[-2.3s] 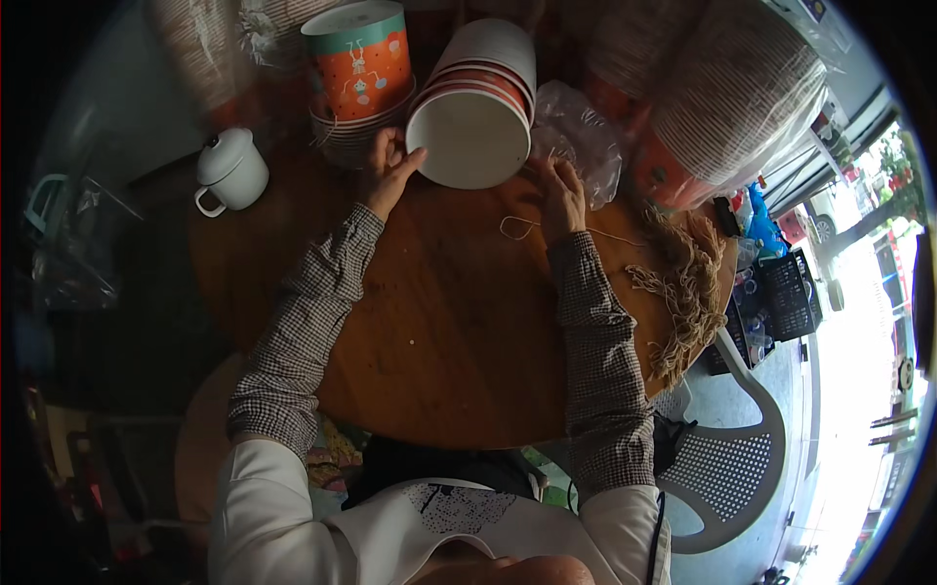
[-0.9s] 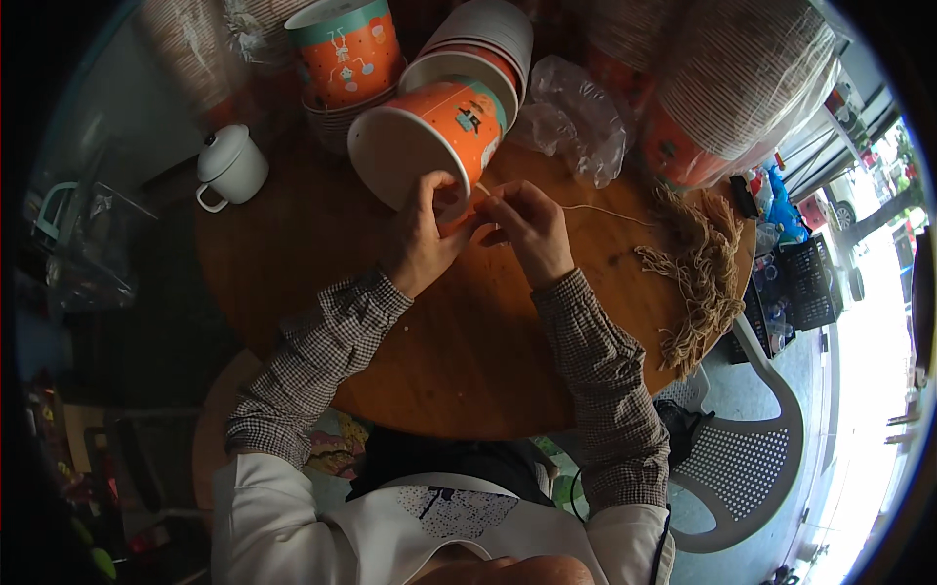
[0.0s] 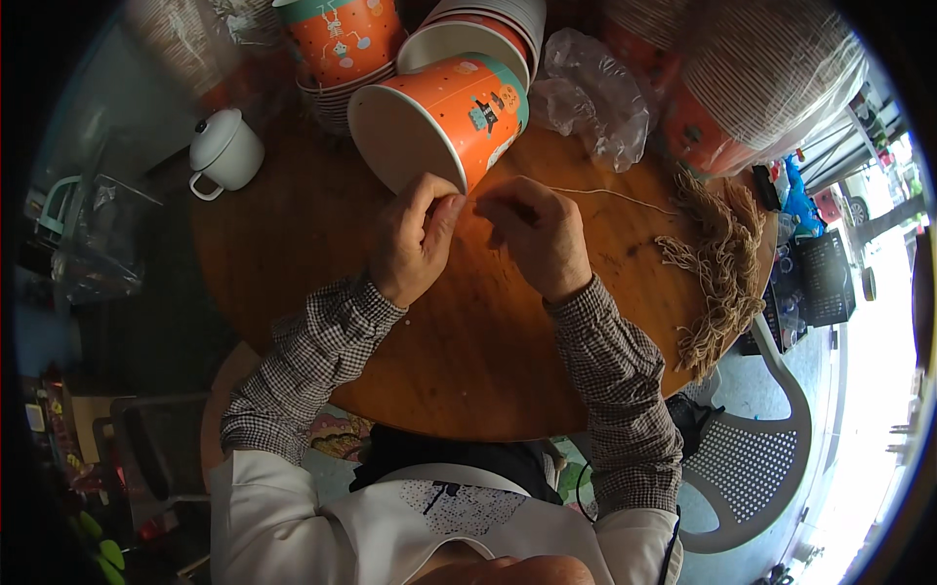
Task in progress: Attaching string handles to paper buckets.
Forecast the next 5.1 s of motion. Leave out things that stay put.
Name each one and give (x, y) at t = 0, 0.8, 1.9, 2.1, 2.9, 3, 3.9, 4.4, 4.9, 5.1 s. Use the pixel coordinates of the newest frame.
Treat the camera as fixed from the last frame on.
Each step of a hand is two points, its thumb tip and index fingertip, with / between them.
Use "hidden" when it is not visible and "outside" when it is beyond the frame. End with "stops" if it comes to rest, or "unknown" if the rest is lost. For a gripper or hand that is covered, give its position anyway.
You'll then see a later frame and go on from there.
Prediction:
orange and teal paper bucket: (438, 124) (456, 123) (466, 123) (465, 123) (456, 127) (442, 125) (380, 160) stops
left hand: (461, 196)/(454, 198) (462, 195)/(457, 178) (449, 183)/(447, 176) (451, 186)/(449, 177) (460, 199)/(462, 191) (456, 197)/(457, 187) (472, 202)/(494, 184) (426, 187)/(422, 186) (466, 213)/(477, 204) (469, 208)/(474, 201)
right hand: (489, 212)/(489, 202) (498, 202)/(494, 201) (475, 212)/(475, 206) (476, 210)/(477, 206) (475, 205)/(476, 202) (470, 210)/(473, 200) (489, 204)/(491, 197) stops

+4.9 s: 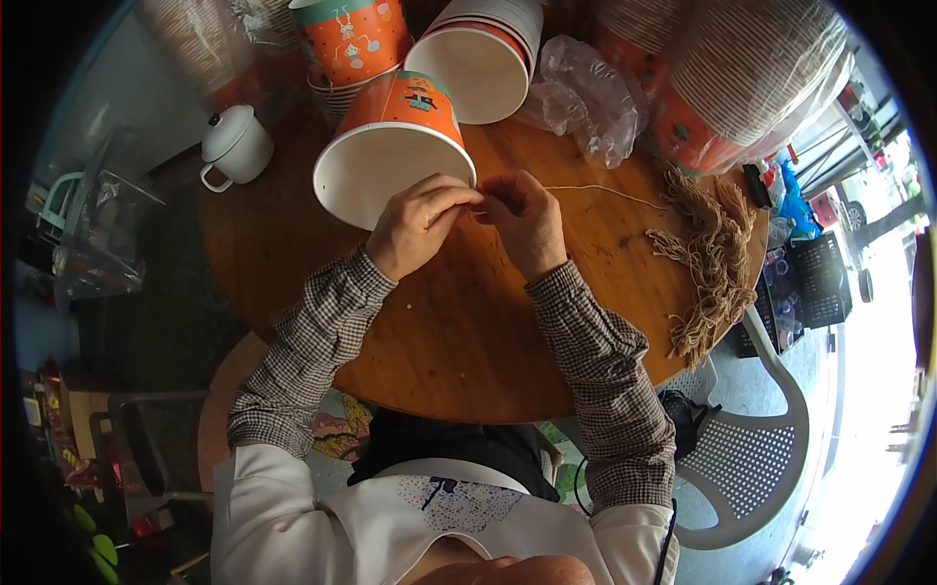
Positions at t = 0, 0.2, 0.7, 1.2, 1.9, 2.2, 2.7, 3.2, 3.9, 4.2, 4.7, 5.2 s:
orange and teal paper bucket: (395, 148) (392, 149) (403, 151) (415, 139) (406, 140) (406, 138) (408, 141) (408, 142) (393, 143) (393, 141) (402, 142) (393, 144)
piece of tan twine: (559, 187) (559, 187) (570, 209) (584, 204) (521, 186) (520, 191) (520, 236) (513, 231) (510, 214) (528, 230) (525, 235) (501, 218)
left hand: (466, 203)/(477, 194) (469, 199)/(473, 191) (486, 204)/(488, 197) (491, 203)/(496, 192) (489, 193)/(490, 185) (483, 189)/(479, 182) (492, 198)/(497, 200) (484, 193)/(490, 196) (484, 199)/(486, 191) (480, 200)/(479, 197) (481, 199)/(479, 193) (479, 193)/(476, 187)
right hand: (486, 197)/(488, 188) (488, 199)/(489, 189) (500, 208)/(499, 197) (511, 201)/(512, 194) (522, 191)/(525, 186) (527, 193)/(529, 188) (507, 200)/(509, 192) (500, 201)/(504, 195) (503, 206)/(506, 203) (499, 210)/(503, 200) (498, 207)/(504, 200) (488, 206)/(492, 202)

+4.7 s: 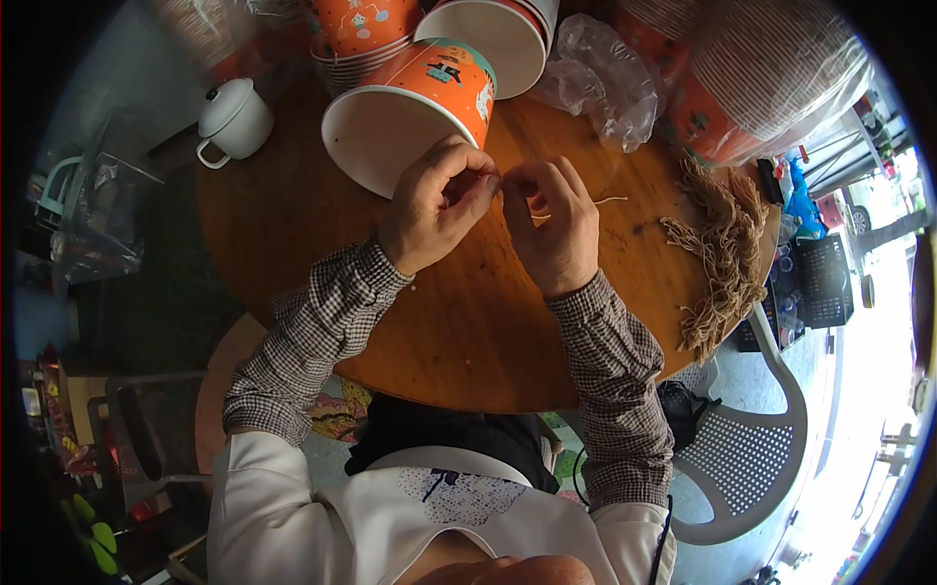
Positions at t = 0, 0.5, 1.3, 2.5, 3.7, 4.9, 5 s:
orange and teal paper bucket: (410, 114) (400, 115) (414, 112) (425, 115) (419, 110) (465, 114) (468, 116)
piece of tan twine: (539, 216) (514, 198) (509, 220) (507, 220) (520, 193) (524, 173) (528, 174)
left hand: (493, 177)/(491, 170) (492, 170)/(489, 164) (487, 164)/(494, 174) (486, 167)/(500, 174) (500, 185)/(507, 146) (509, 177)/(527, 174) (509, 179)/(527, 175)
right hand: (511, 186)/(518, 178) (500, 184)/(505, 181) (514, 171)/(515, 170) (519, 181)/(524, 169) (542, 164)/(539, 171) (524, 199)/(530, 186) (516, 209)/(522, 194)

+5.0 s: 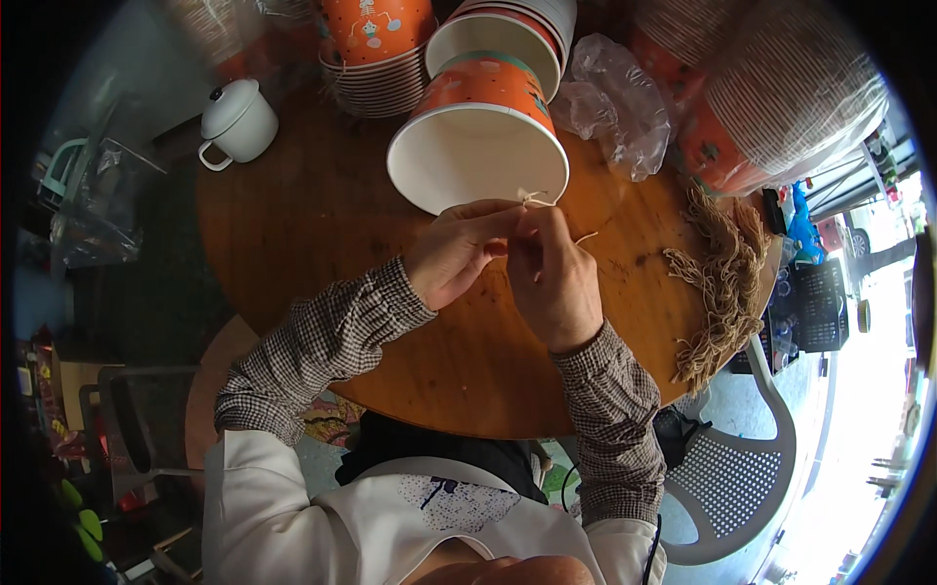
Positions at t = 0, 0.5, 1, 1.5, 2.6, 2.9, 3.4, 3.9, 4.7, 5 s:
orange and teal paper bucket: (477, 136) (473, 139) (472, 138) (471, 135) (490, 195) (487, 180) (462, 182) stops
piece of tan twine: (536, 203) (541, 254) (537, 233) (485, 266) (596, 218) (616, 197) (583, 208) (572, 205) (559, 222) (561, 221)
left hand: (516, 207)/(534, 203) (528, 220)/(541, 226) (509, 217)/(523, 229) (538, 209)/(538, 214) (391, 136)/(379, 137) (449, 69)/(468, 55) (600, 255)/(605, 228) (574, 336)/(563, 325) (544, 344)/(516, 336) (516, 340)/(508, 339)
right hand: (522, 239)/(529, 225) (499, 277)/(490, 260) (501, 267)/(507, 253) (451, 322)/(450, 311) (733, 279)/(719, 244) (690, 215)/(688, 186) (698, 212)/(691, 188) (581, 329)/(574, 299) (533, 352)/(538, 343) (526, 348)/(540, 337)

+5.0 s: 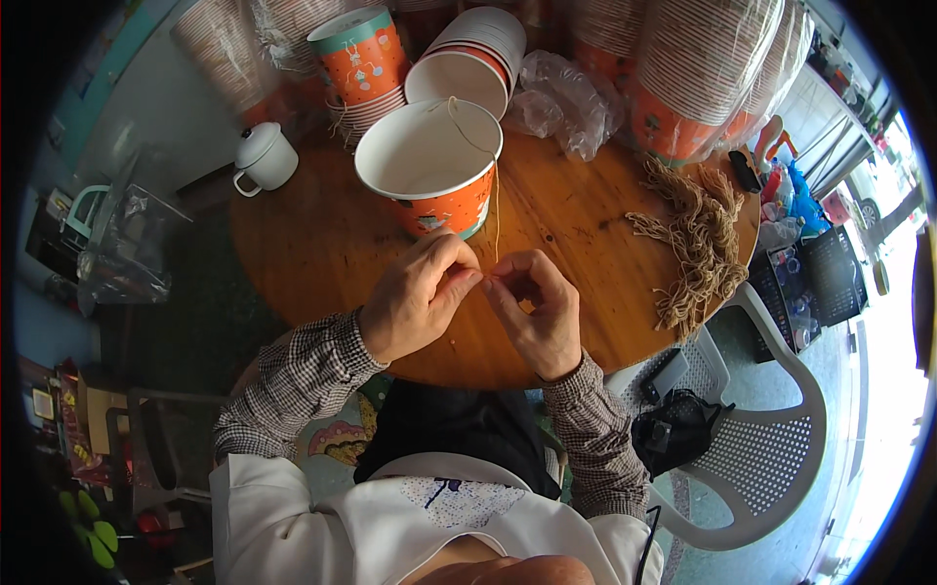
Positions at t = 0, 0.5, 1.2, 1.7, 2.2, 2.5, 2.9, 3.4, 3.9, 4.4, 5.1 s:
orange and teal paper bucket: (430, 168) (430, 168) (430, 168) (399, 176) (430, 197) (439, 199) (448, 199) (447, 203) (419, 220) stops
piece of tan twine: (496, 175) (493, 173) (491, 169) (475, 168) (509, 159) (519, 161) (530, 179) (480, 187) (458, 212) (467, 205) (457, 203)
left hand: (477, 270)/(470, 268) (461, 271)/(453, 268) (431, 270)/(429, 255) (408, 213)/(408, 196) (443, 230)/(453, 200) (453, 236)/(463, 208) (451, 249)/(453, 238) (456, 257)/(446, 247) (449, 219)/(445, 213) (454, 237)/(453, 228) (462, 248)/(462, 242)
right hand: (491, 282)/(501, 273) (477, 287)/(487, 282) (465, 283)/(470, 279) (488, 257)/(488, 260) (472, 249)/(478, 246) (473, 251)/(479, 248) (505, 262)/(509, 248) (495, 213)/(498, 202) (467, 240)/(465, 229) (506, 238)/(503, 223) (527, 226)/(521, 211)

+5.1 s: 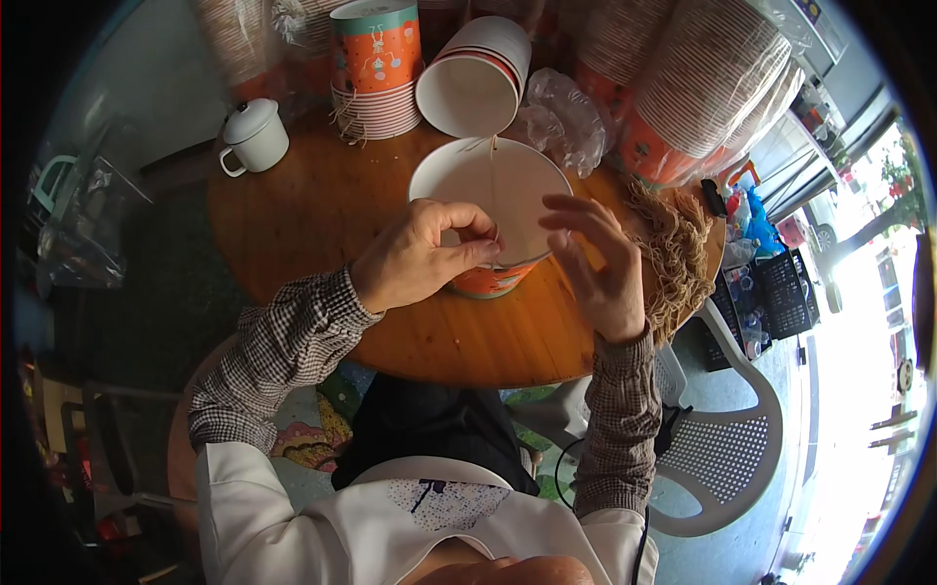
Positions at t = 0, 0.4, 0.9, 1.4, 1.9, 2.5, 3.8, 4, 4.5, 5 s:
piece of tan twine: (495, 205) (497, 214) (490, 218) (503, 218) stops
left hand: (498, 248)/(494, 243) (499, 252)/(500, 247) (475, 258)/(468, 252) (488, 236)/(491, 240) (494, 250)/(500, 249) (478, 237)/(477, 232) (475, 232)/(484, 236) (482, 246)/(488, 243) (467, 267)/(464, 257) (471, 265)/(473, 253)
right hand: (558, 234)/(554, 220) (534, 259)/(538, 251) (545, 248)/(549, 241) (516, 260)/(516, 242) (505, 238)/(509, 218) (499, 253)/(507, 243) (492, 256)/(500, 242) (497, 250)/(499, 244) (519, 235)/(524, 229) (520, 224)/(525, 215)

